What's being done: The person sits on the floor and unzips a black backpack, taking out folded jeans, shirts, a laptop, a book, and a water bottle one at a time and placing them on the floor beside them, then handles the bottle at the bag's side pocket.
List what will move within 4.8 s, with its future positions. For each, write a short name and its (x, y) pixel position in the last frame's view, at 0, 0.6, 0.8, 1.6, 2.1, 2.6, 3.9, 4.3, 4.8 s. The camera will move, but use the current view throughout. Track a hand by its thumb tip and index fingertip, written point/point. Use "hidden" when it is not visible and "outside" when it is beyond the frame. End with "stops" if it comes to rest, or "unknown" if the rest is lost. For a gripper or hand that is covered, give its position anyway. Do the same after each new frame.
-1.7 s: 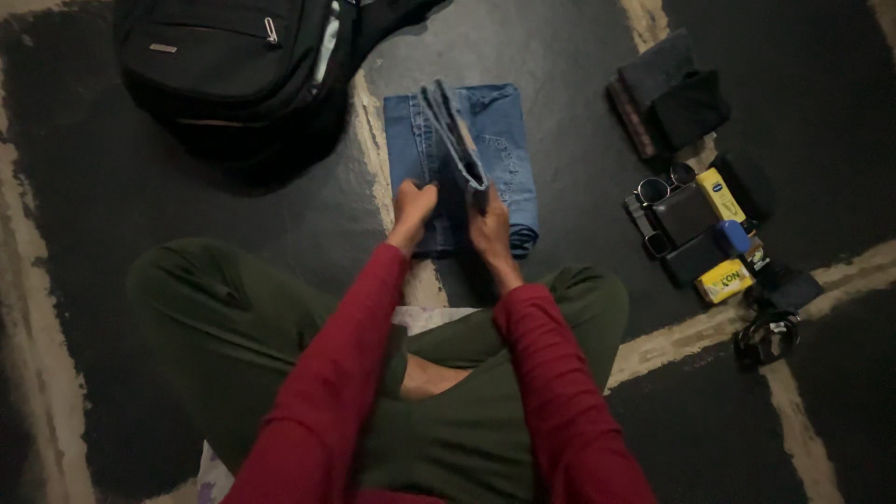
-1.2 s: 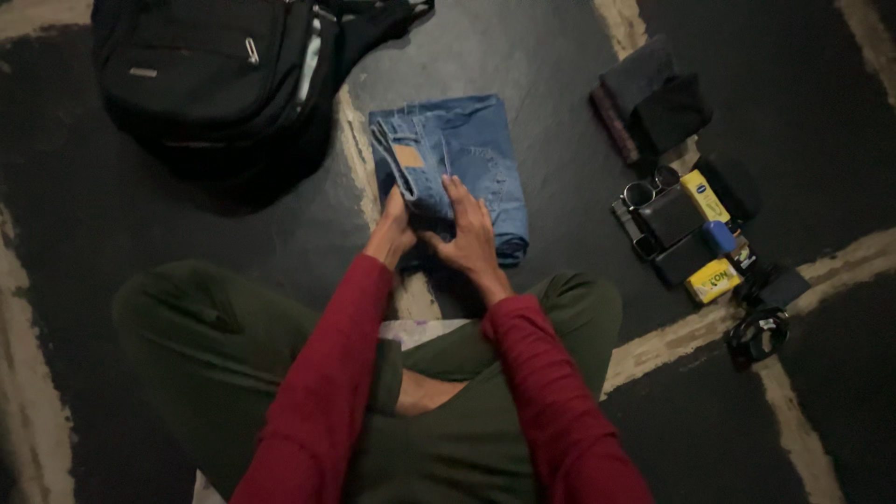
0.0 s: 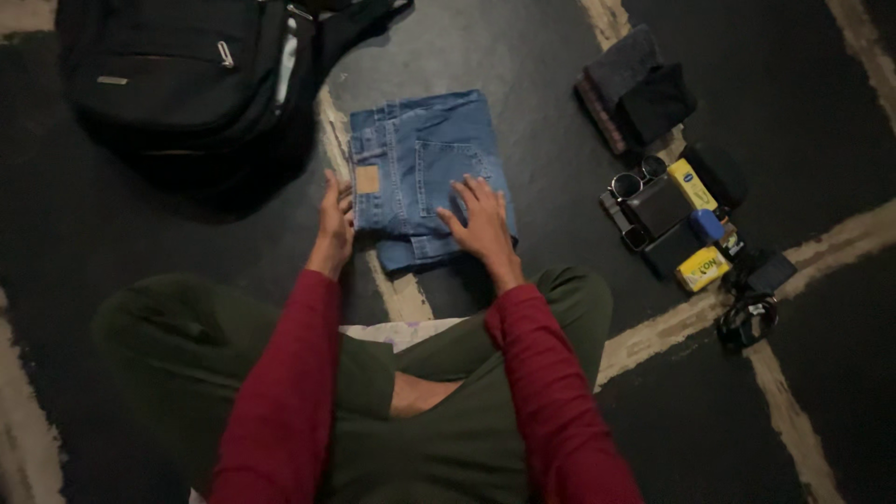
folded blue jeans with tan waist patch: (427, 165) (456, 182) (456, 191) (468, 172) (475, 121) (473, 73) (562, 14) stops
folded distressed blue jeans: (431, 249) (432, 242) (430, 218) (442, 178) (454, 119) (453, 69) (543, 25) stops
black backpack: (193, 81) (193, 81) (193, 81) (193, 81) (193, 81) (193, 81) (193, 81) (193, 81) (207, 51)
left hand: (339, 179)/(354, 184) (394, 172)/(379, 135) (457, 238)/(441, 193) (441, 219)/(434, 176) (448, 225)/(433, 189) (455, 222)/(437, 188) (451, 220)/(434, 188) (364, 221)/(360, 200) (189, 187)/(158, 165)
right hand: (439, 215)/(454, 183) (444, 223)/(468, 220) (480, 221)/(487, 194) (443, 240)/(447, 193) (440, 180)/(453, 140) (438, 143)/(447, 101) (427, 150)/(433, 118) (391, 195)/(395, 172) (210, 226)/(207, 187)

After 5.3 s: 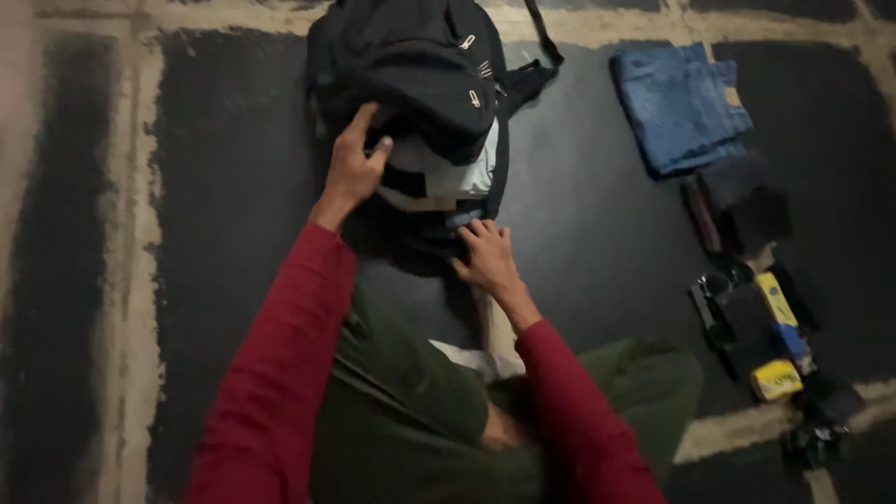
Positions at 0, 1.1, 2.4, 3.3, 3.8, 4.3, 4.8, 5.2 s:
black backpack: (409, 119) (425, 137) (429, 128) (425, 128) (437, 118) (478, 125) (462, 100) (495, 116)
folded white button shirt: (455, 175) (473, 164) (474, 191) (467, 200) (541, 193) (569, 233) (555, 236) (562, 234)
left hand: (386, 140)/(373, 104) (417, 110)/(391, 60) (419, 120)/(396, 88) (427, 120)/(395, 89) (436, 144)/(409, 112) (477, 244)/(499, 218) (428, 199)/(437, 188) (510, 230)/(504, 205)
right hand: (455, 262)/(460, 230) (484, 203)/(473, 164) (478, 218)/(490, 207) (474, 218)/(472, 212) (552, 221)/(552, 209) (583, 250)/(571, 242) (600, 260)/(622, 259) (598, 264)/(615, 265)

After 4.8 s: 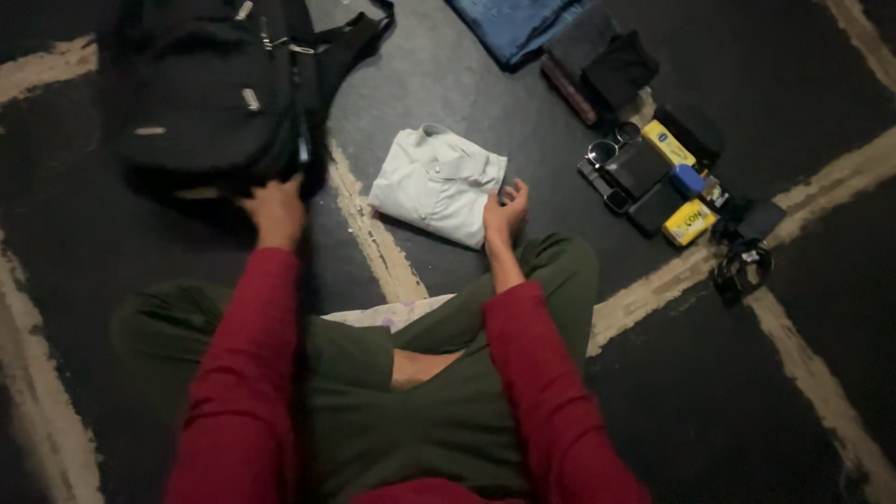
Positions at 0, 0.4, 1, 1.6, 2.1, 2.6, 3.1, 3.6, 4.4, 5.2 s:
black backpack: (213, 87) (215, 105) stops
folded white button shirt: (438, 183) (449, 179) (460, 178) (441, 168) (442, 170) (430, 166) (426, 168) (439, 175) (437, 182) (485, 117)
left hand: (289, 193)/(298, 177) (381, 196)/(366, 173) (401, 193)/(396, 182) (402, 195)/(394, 169) (445, 205)/(437, 166) (426, 194)/(416, 161) (376, 143)/(371, 150) (406, 226)/(389, 221) (376, 220)/(375, 219) (451, 182)/(433, 153)
right hand: (488, 194)/(510, 184) (490, 197)/(509, 191) (516, 188)/(525, 186) (456, 178)/(461, 159) (486, 137)/(493, 141) (442, 175)/(454, 161) (431, 180)/(448, 155) (482, 186)/(508, 177) (483, 190)/(489, 196) (500, 145)/(507, 132)

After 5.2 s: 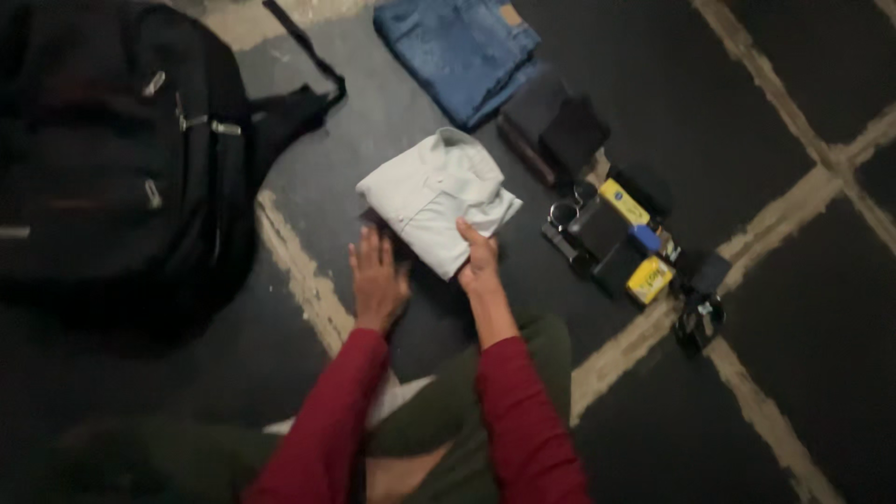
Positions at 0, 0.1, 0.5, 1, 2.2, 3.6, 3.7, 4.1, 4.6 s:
black backpack: (119, 161) (119, 161) (119, 161) (119, 161) (82, 188) (197, 207) (212, 203) (233, 212) (227, 213)
folded white button shirt: (440, 199) (445, 158) outside (469, 61) stops
striped polo shirt with teal collar: hidden hidden hidden hidden hidden (277, 281) (277, 281) (277, 281) (254, 280)
left hand: (406, 264)/(384, 234) (411, 262)/(389, 230) (409, 260)/(386, 228) (400, 261)/(383, 230) (98, 300)/(76, 285) (225, 241)/(227, 189) (183, 222)/(156, 145) (179, 228)/(130, 155) (213, 229)/(141, 158)
right hand: (457, 222)/(464, 205) (466, 185)/(468, 173) (479, 37)/(490, 30) (397, 187)/(410, 179) (196, 344)/(176, 322) (334, 336)/(324, 309) (362, 338)/(354, 311) (374, 283)/(390, 259) (334, 280)/(347, 277)

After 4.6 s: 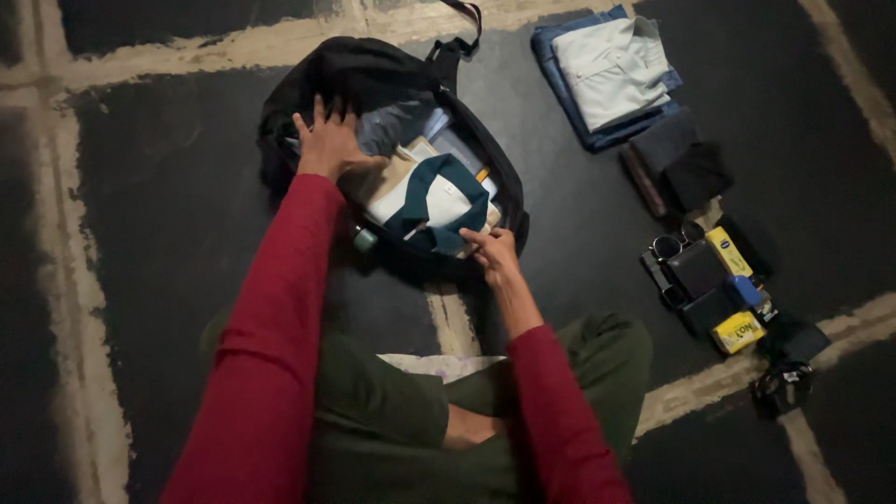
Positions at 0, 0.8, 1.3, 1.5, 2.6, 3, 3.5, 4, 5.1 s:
black backpack: (392, 157) (397, 157) (393, 155) (395, 156) (382, 134) (431, 131) (414, 136) (363, 127) (386, 151)
striped polo shirt with teal collar: (434, 200) (419, 186) (415, 186) (423, 183) (551, 187) (592, 209) (592, 215) (562, 231) (565, 234)
left hand: (387, 165)/(350, 99) (374, 144)/(356, 105) (374, 146)/(356, 106) (376, 147)/(356, 109) (408, 165)/(399, 124) (513, 260)/(513, 206) (455, 255)/(463, 229) (366, 233)/(369, 212) (499, 209)/(494, 180)
right hand: (462, 230)/(471, 231) (447, 192)/(470, 168) (437, 195)/(460, 162) (464, 176)/(473, 149) (572, 204)/(572, 195) (603, 215)/(605, 209) (593, 221)/(591, 213) (564, 237)/(559, 227) (566, 267)/(599, 258)

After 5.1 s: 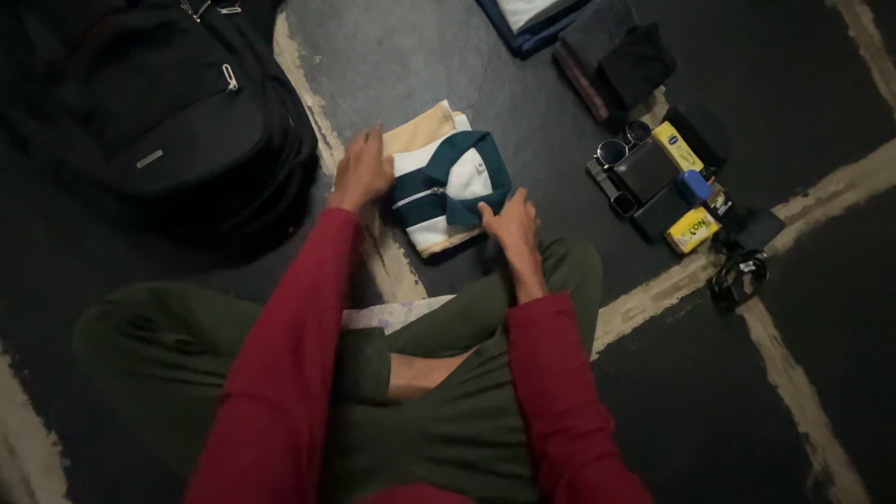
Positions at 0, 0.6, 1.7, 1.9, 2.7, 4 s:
striped polo shirt with teal collar: (444, 178) (416, 170) (413, 165) (410, 162) (403, 160) (399, 159)
left hand: (390, 156)/(378, 122) (370, 161)/(349, 158) (366, 131)/(348, 132) (350, 119)/(351, 122) (342, 113)/(337, 112) (345, 190)/(339, 193)
right hand: (481, 208)/(517, 193) (475, 160)/(488, 154) (466, 154)/(474, 131) (467, 149)/(470, 136) (463, 131)/(468, 131) (456, 168)/(466, 166)

